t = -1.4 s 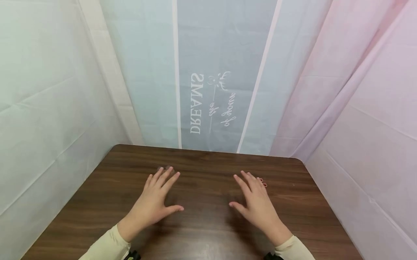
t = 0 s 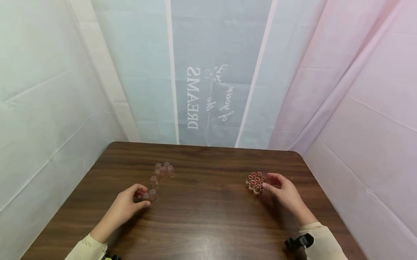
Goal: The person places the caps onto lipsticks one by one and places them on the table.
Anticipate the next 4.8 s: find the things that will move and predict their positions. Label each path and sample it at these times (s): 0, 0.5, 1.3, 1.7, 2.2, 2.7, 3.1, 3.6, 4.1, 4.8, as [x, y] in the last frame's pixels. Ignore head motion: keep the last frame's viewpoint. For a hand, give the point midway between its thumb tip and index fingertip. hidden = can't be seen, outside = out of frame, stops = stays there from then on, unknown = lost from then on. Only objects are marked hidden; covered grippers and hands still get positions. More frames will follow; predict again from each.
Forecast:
clear pinkish lipstick cap: [146, 196] [145, 198] [145, 196] [145, 195] [145, 192] [150, 181] [165, 173] [183, 167] [201, 165] [207, 173]
rose-gold lipstick tube: [263, 181] [263, 181] [262, 183] [262, 184] [270, 178] [264, 167] [243, 167] [218, 180] [209, 184] [207, 185]
left hand: [149, 199] [149, 202] [148, 200] [148, 199] [149, 197] [153, 186] [169, 179] [187, 173] [205, 170] [211, 177]
right hand: [269, 180] [267, 183] [266, 187] [266, 189] [273, 183] [266, 172] [245, 174] [219, 190] [211, 192] [208, 191]

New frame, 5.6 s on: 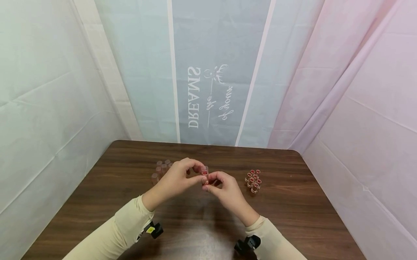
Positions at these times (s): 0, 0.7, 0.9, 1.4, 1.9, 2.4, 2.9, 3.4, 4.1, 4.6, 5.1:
clear pinkish lipstick cap: [205, 172] [203, 175] [204, 174] [204, 162] [196, 154] [194, 156] stops
rose-gold lipstick tube: [205, 181] [203, 182] [204, 180] [203, 167] [195, 159] [193, 161] stops
left hand: [209, 177] [206, 181] [201, 179] [184, 174] [180, 169] [166, 164] [165, 166] [171, 171] [154, 183] [156, 192] [157, 193]
right hand: [206, 186] [204, 189] [205, 187] [204, 174] [196, 164] [195, 165] [194, 166] [195, 163] [221, 162] [235, 171] [241, 168]

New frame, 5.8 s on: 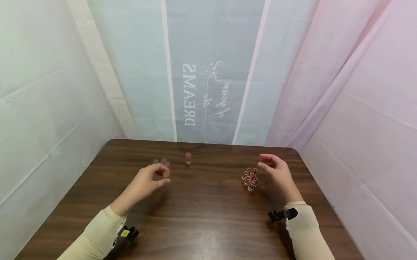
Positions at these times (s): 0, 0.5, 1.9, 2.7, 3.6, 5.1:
clear pinkish lipstick cap: [166, 173] [172, 173] [171, 172] [175, 171] [173, 168] [192, 165]
rose-gold lipstick tube: [255, 172] [255, 172] [260, 158] [220, 164] [190, 175] [193, 175]
left hand: [170, 179] [177, 177] [176, 176] [180, 177] [178, 173] [196, 170]
right hand: [264, 160] [259, 173] [261, 164] [222, 172] [191, 182] [194, 180]

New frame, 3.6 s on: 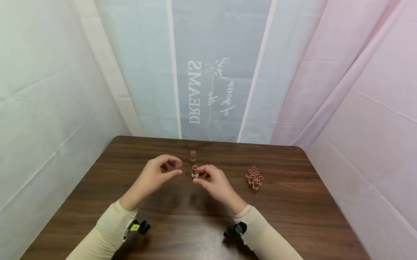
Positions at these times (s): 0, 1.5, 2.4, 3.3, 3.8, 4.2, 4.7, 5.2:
clear pinkish lipstick cap: [179, 165] [197, 162] [196, 166] [199, 165] [204, 157] [207, 149] [204, 149] [203, 151]
rose-gold lipstick tube: [195, 172] [198, 172] [196, 174] [198, 171] [203, 164] [205, 154] [204, 154] [202, 157]
left hand: [183, 170] [201, 167] [200, 171] [192, 172] [175, 163] [162, 160] [155, 168] [158, 174]
right hand: [196, 179] [199, 177] [197, 179] [200, 177] [203, 170] [206, 159] stops

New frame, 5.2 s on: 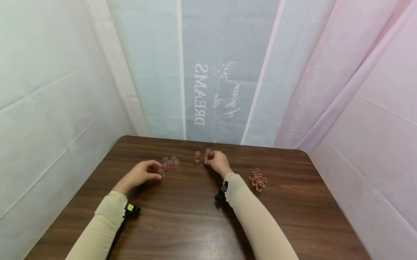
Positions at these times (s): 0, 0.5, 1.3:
right hand: [209, 161] [208, 162] [213, 152]

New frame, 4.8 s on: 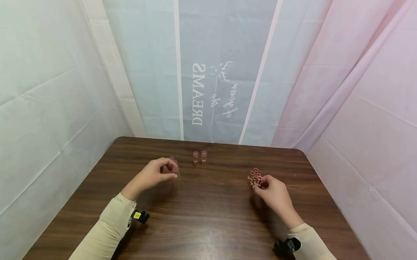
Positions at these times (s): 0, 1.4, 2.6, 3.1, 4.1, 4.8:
clear pinkish lipstick cap: [175, 170] [183, 173] [191, 173] [194, 176] [195, 178] [206, 155]
rose-gold lipstick tube: [257, 183] [213, 166] [195, 186] [196, 185] [196, 185] [206, 160]
left hand: [178, 175] [187, 179] [194, 176] [198, 179] [199, 181] [196, 176]
right hand: [261, 188] [214, 174] [196, 192] [197, 189] [197, 189] [207, 166]

